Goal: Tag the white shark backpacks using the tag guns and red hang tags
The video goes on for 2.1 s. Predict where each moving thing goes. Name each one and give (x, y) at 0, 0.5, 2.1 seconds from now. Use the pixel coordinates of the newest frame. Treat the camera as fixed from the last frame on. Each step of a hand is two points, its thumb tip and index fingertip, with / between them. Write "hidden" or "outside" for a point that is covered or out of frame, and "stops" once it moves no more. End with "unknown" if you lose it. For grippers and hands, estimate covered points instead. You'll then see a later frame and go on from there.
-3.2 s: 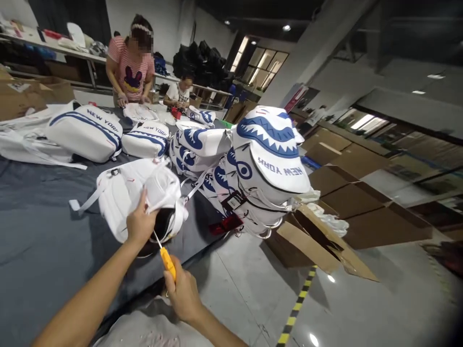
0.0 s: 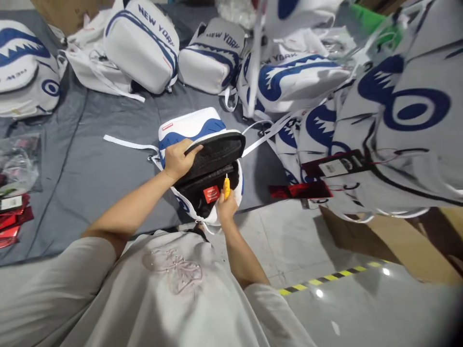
orange-handled tool: (226, 187) (218, 189) (262, 181)
left hand: (202, 146)/(194, 151) (212, 140)/(202, 144) unknown
right hand: (219, 193)/(222, 191) (216, 194)/(218, 195) (258, 190)/(267, 187)

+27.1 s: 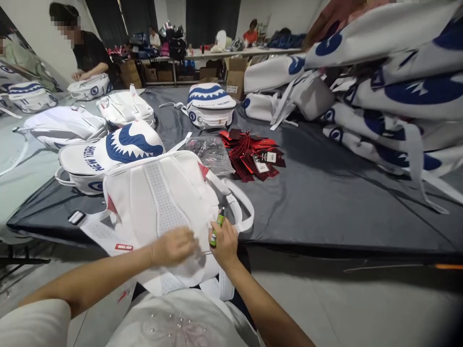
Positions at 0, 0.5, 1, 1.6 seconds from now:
white shark backpack: (161, 217) (164, 217) (161, 208) (150, 198)
green marker pen: (216, 229) (216, 230) (230, 208) (223, 200)
right hand: (213, 226)/(211, 218) (214, 231)/(211, 225) (219, 204)/(218, 198) (208, 192)/(208, 202)

